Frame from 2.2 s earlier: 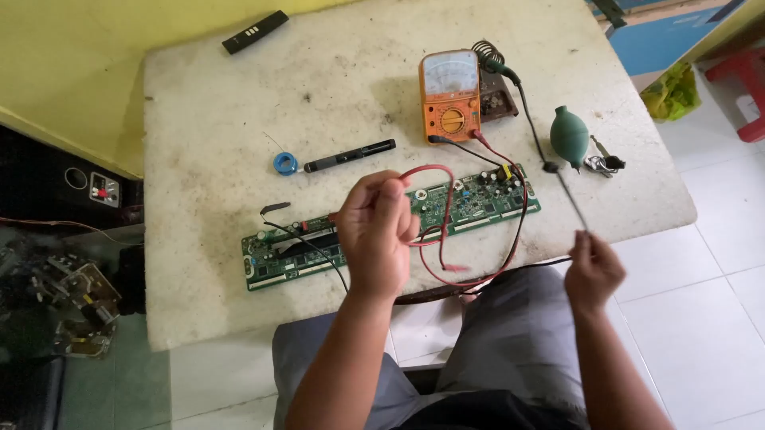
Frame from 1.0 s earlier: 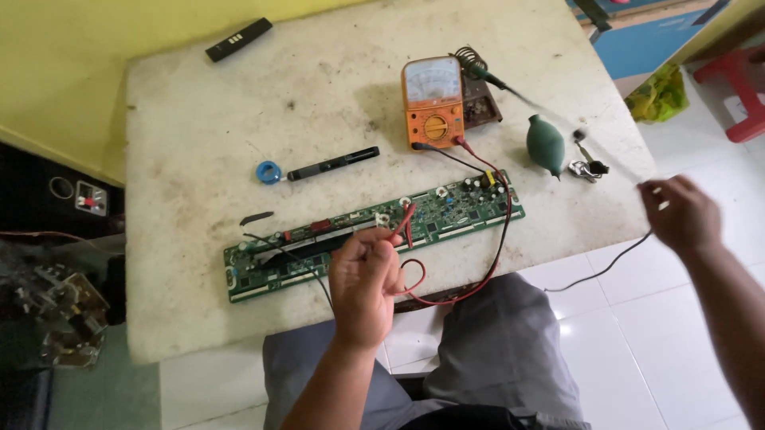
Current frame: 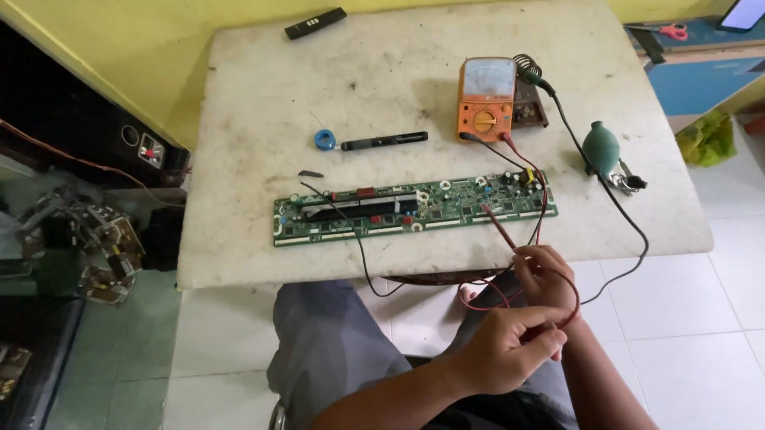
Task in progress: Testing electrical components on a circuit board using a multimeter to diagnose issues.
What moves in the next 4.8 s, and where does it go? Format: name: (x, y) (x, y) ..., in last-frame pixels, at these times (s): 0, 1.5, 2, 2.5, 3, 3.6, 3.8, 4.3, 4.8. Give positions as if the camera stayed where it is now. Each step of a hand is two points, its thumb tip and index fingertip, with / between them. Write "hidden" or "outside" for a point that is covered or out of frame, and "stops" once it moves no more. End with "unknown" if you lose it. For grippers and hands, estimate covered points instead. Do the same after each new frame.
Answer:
red multimeter probe with lead: (504, 234) (509, 235) (527, 229) (481, 240) (420, 233) (414, 236) (414, 236) (474, 224) (471, 221)
black multimeter probe with lead: (311, 174) (311, 174) (311, 174) (323, 236) (367, 238) (365, 238) (364, 238) (363, 238) (369, 241)
left hand: (561, 334)/(574, 332) (426, 399)/(466, 394) (306, 183)/(303, 165) (340, 218)/(334, 212) (370, 242)/(367, 235) (368, 240)/(368, 233) (368, 239)/(368, 233) (365, 241)/(363, 232) (368, 241)/(369, 235)
right hand: (518, 259)/(514, 254) (524, 249)/(519, 238) (535, 248)/(538, 236) (488, 248)/(492, 247) (433, 246)/(432, 237) (426, 248)/(422, 239) (426, 249)/(421, 239) (483, 237)/(488, 236) (483, 228)/(475, 215)

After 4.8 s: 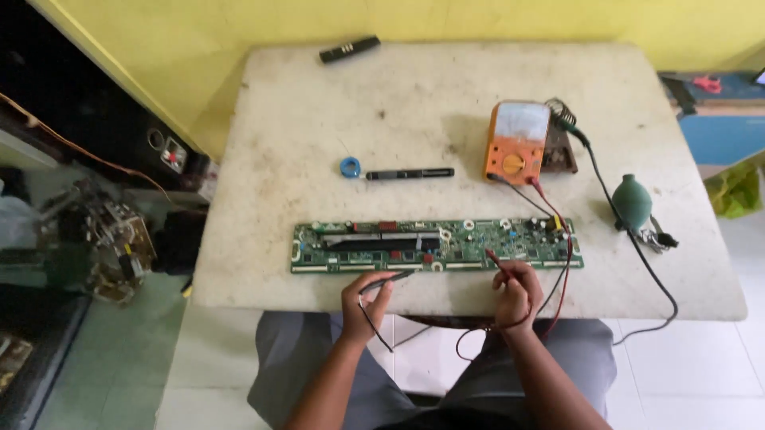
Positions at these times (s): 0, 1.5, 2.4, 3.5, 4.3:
red multimeter probe with lead: (500, 266) (552, 301) (520, 238) (547, 227) (549, 228)
black multimeter probe with lead: (392, 278) (514, 310) (500, 269) (518, 245) (520, 243)
long green circuit board: (435, 245) (435, 245) (435, 245) (450, 214) (451, 202)
left hand: (392, 278)/(393, 272) (461, 354)/(442, 354) (451, 381)/(446, 379) (421, 258)/(432, 208) (419, 247)/(429, 202)
right hand: (512, 276)/(504, 261) (512, 317)/(506, 311) (488, 257)/(489, 258) (511, 238)/(513, 243) (511, 239)/(514, 244)

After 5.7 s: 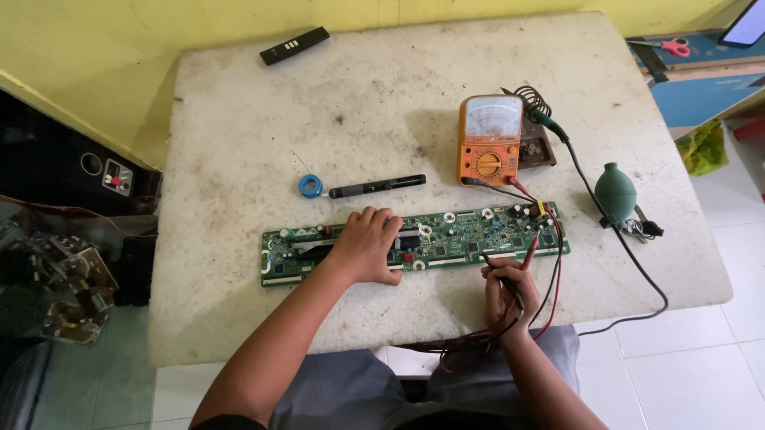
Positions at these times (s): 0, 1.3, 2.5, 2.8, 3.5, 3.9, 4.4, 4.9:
long green circuit board: (415, 242) (461, 204) stops
orange analog multimeter: (490, 140) (488, 117) (459, 110) (459, 110) (459, 110) (459, 110) (463, 107) (507, 101)
soldering iron in coil stand: (534, 133) (534, 133) (531, 127) (532, 127) (570, 137) stops
left hand: (393, 274)/(396, 228) (456, 105)/(460, 113) (522, 143)/(507, 122) (537, 171)/(505, 121) (580, 178)/(542, 126) (570, 174)/(543, 118) (475, 91)/(444, 92) (503, 90)/(486, 90)

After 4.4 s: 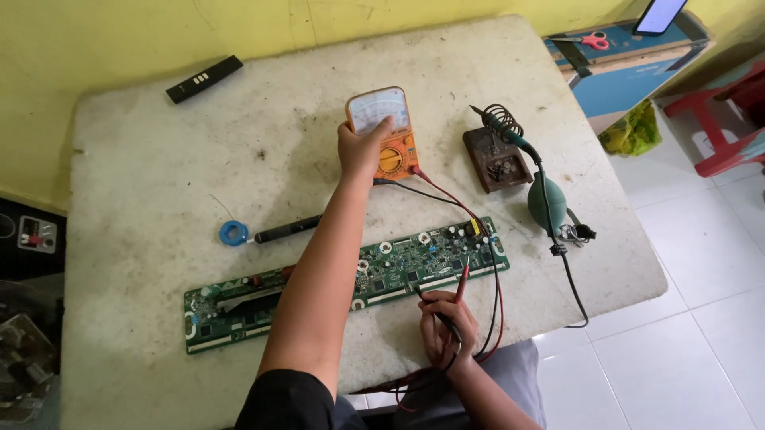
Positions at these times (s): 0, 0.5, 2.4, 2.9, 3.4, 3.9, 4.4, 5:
red multimeter probe with lead: (461, 284) (462, 284) (458, 286) (461, 278) (414, 317) (371, 329) (370, 314) (368, 320)
black multimeter probe with lead: (433, 307) (432, 308) (429, 308) (428, 299) (375, 357) (364, 352) (291, 346) (301, 341)
orange analog multimeter: (384, 133) (427, 122) (414, 135) stops
left hand: (389, 118)/(361, 119) (420, 112)/(405, 112) unknown
right hand: (429, 307)/(427, 313) (429, 307)/(427, 314) (418, 300)/(427, 303) (418, 300)/(429, 301) (387, 348)/(395, 342) (362, 360)/(357, 347) (370, 323)/(372, 320) (374, 324)/(381, 333)

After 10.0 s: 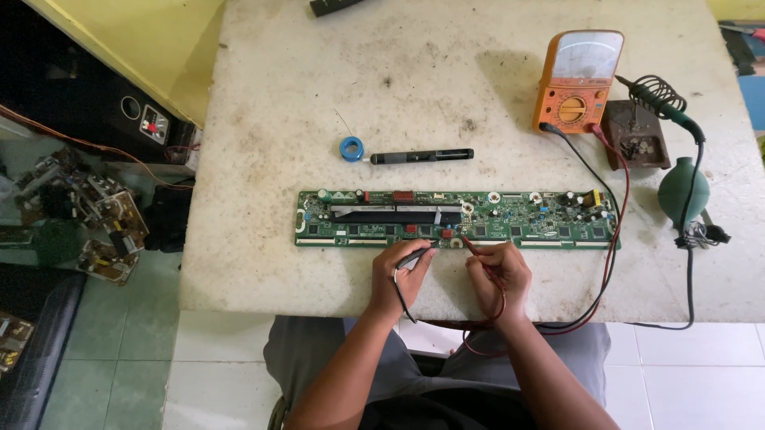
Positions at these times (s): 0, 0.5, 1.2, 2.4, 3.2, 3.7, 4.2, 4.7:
black multimeter probe with lead: (411, 257) (411, 257) (412, 256) (390, 257) stops
left hand: (434, 249)/(430, 247) (434, 249)/(430, 247) (434, 249)/(430, 246) (411, 244)/(408, 244) (396, 240)/(396, 242) stops

